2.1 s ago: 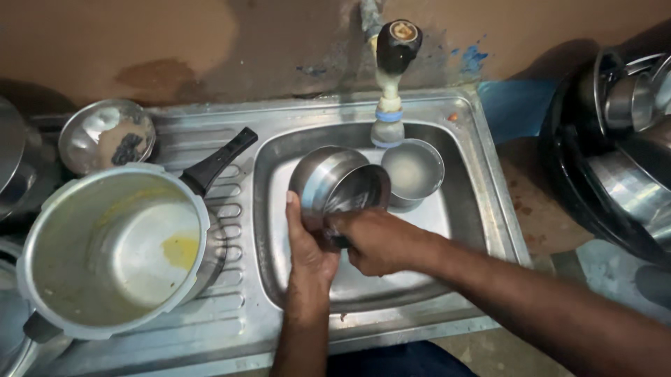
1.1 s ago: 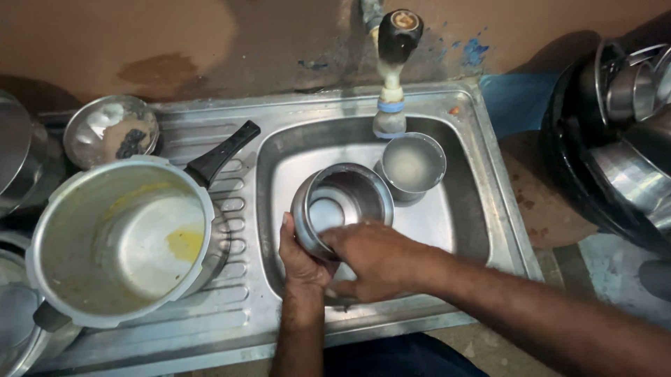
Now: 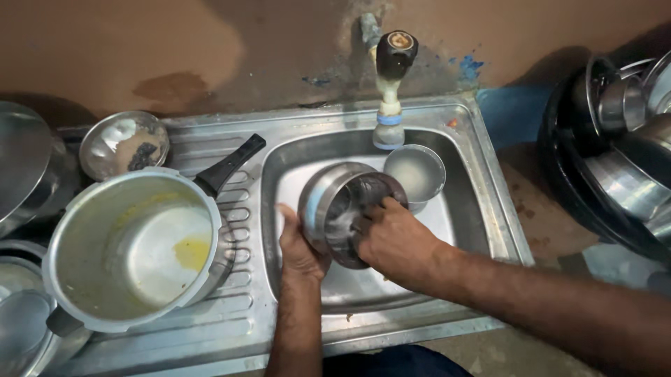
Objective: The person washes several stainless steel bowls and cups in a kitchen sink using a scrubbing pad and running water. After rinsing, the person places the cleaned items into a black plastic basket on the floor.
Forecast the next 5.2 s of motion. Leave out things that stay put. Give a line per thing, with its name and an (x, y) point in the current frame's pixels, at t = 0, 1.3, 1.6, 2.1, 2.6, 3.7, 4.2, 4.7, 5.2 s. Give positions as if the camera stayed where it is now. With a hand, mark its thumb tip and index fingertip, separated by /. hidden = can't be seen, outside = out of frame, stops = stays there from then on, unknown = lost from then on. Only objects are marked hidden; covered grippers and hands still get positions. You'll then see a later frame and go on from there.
round stainless steel pot with flared rim: (348, 212) (344, 192) (355, 198) (345, 220) (296, 223) (307, 205) (307, 205) (316, 208) (321, 220)
dark scrubbing pad: (346, 225) (344, 214) (353, 214) hidden hidden (316, 193) (386, 209) (511, 280) (512, 281)
left hand: (283, 207)/(329, 193) (302, 206)/(330, 193) (312, 195)/(341, 189) (310, 229)/(331, 219) (323, 192)/(335, 192) (321, 207)/(310, 202) (388, 216)/(368, 213) (316, 217)/(284, 207) (310, 227)/(306, 226)
right hand: (388, 263)/(380, 246) (358, 257)/(341, 218) (388, 236)/(374, 225) (379, 246)/(357, 233) (343, 264)/(328, 245) (367, 234)/(361, 226) (392, 218)/(392, 199) (522, 281)/(531, 265) (373, 232)/(381, 219)

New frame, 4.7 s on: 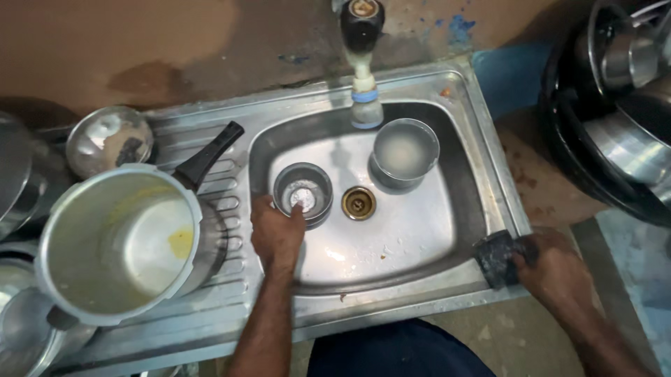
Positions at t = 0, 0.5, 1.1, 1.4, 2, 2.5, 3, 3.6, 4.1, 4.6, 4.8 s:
round stainless steel pot with flared rim: (302, 195) (310, 205) (367, 202) (370, 191) (354, 197) (376, 206) (352, 199) (375, 216) (348, 199) (332, 216) (328, 223)
left hand: (298, 205)/(265, 197) (296, 214)/(294, 214) (370, 40)/outside (382, 28)/(362, 4) (330, 197)/(338, 201) (337, 202)/(341, 205) (327, 205)/(329, 196) (365, 164)/(363, 162) (323, 204)/(317, 188) (330, 213)/(325, 214) (310, 208)/(307, 216)
right hand: (514, 257)/(524, 240) (357, 216)/(367, 202) (394, 207)/(394, 183) (397, 193)/(402, 172) (390, 198)/(389, 168) (387, 209)/(388, 180) (389, 207)/(396, 174) (400, 223)/(400, 190) (379, 205)/(381, 183) (376, 156)/(359, 164) (343, 142)/(340, 150)

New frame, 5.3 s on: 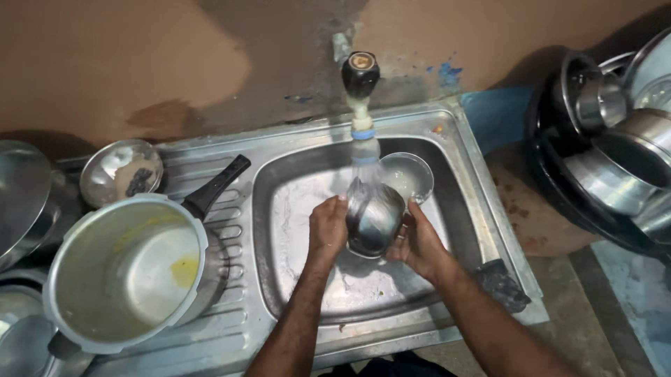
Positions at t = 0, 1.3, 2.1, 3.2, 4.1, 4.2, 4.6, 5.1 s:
round stainless steel pot with flared rim: (374, 218) (363, 207) (367, 216) (383, 208) (372, 229) (386, 226) (422, 224) (365, 216)
left hand: (343, 194)/(347, 210) (333, 210)/(359, 203) (353, 222)/(346, 198) (411, 80)/(361, 43) (391, 80)/(377, 73) (385, 84)/(361, 60) (378, 232)/(388, 236) (323, 217)/(356, 223)
right hand: (412, 199)/(381, 211) (394, 194)/(400, 174) (371, 253)/(368, 249) (407, 222)/(399, 198) (406, 226)/(396, 204) (418, 222)/(408, 201) (420, 201)/(422, 198) (376, 196)/(356, 181)

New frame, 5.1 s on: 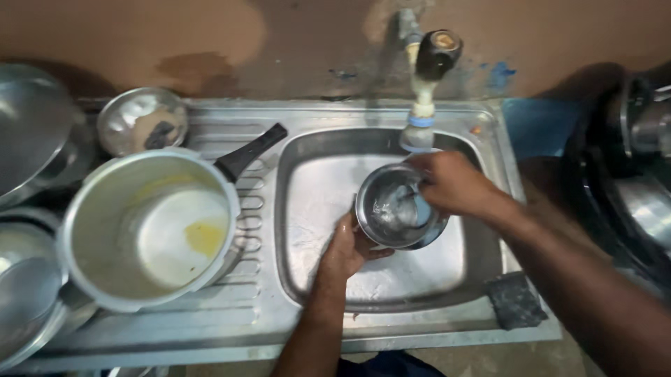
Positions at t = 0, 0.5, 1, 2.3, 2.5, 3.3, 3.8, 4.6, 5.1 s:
round stainless steel pot with flared rim: (401, 207) (389, 226) (387, 240) (352, 207) (356, 210) (375, 189) (376, 210) (374, 222) (373, 225)
left hand: (353, 202)/(382, 213) (313, 197)/(372, 201) (307, 207)/(367, 202) (312, 188)/(342, 193) (353, 195)/(347, 184) (411, 208)/(360, 151) (324, 194)/(355, 189) (302, 224)/(353, 209) (317, 211)/(346, 205)
right hand: (424, 188)/(402, 169) (423, 209)/(410, 176) (428, 231)/(409, 206) (411, 205)/(390, 201) (387, 206)/(372, 202) (398, 202)/(383, 204) (430, 214)/(412, 205) (435, 215)/(424, 201) (423, 233)/(420, 204)

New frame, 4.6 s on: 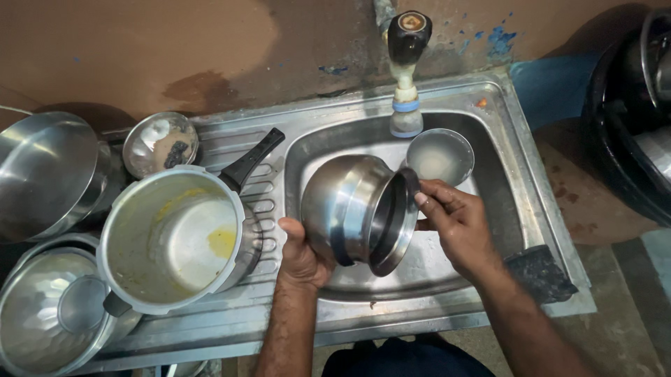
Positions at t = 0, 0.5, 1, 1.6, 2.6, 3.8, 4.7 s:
round stainless steel pot with flared rim: (359, 214) (363, 216) (352, 186) (345, 189) (340, 193) (337, 183) (356, 173)
dark scrubbing pad: (540, 275) (540, 275) (540, 275) (536, 280) (544, 267) (300, 204) (300, 195)
left hand: (284, 224)/(341, 204) (305, 210)/(339, 200) (308, 199)/(335, 175) (296, 196)/(327, 174) (288, 204)/(329, 178) (305, 206)/(338, 189) (330, 207)/(360, 194)
right hand: (420, 199)/(409, 186) (410, 219)/(407, 190) (422, 217)/(420, 199) (555, 313)/(539, 271) (548, 281)/(552, 257) (308, 220)/(307, 208) (318, 222)/(300, 188)

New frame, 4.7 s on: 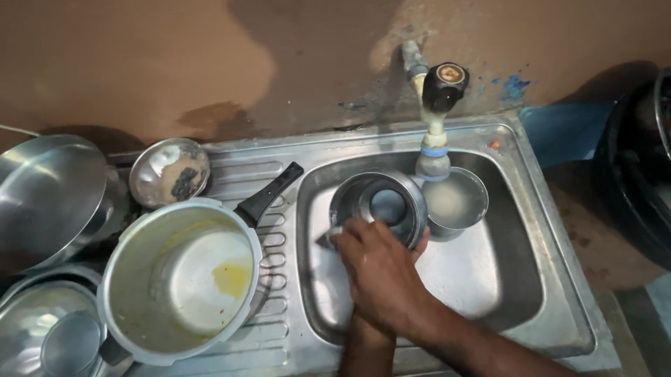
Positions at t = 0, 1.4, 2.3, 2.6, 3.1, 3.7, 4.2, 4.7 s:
round stainless steel pot with flared rim: (377, 212) (351, 207) (366, 207) (372, 208) (392, 214) (391, 218) (375, 217) (389, 219)
dark scrubbing pad: (332, 237) (373, 245) (346, 269) (349, 276) (385, 260) (389, 280) (367, 273) hidden
left hand: (351, 246)/(381, 233) (297, 238)/(337, 205) (313, 229)/(362, 207) (320, 227)/(366, 208) (330, 223)/(373, 207) (330, 226)/(375, 209) (320, 230)/(370, 211) (327, 234)/(359, 209)
right hand: (349, 265)/(333, 229) (376, 288)/(355, 259) (379, 287)/(356, 268) (387, 285)/(365, 267) (411, 276)/(385, 273) (389, 282)/(374, 275) (400, 285)/(378, 274) (379, 277)/(369, 263)

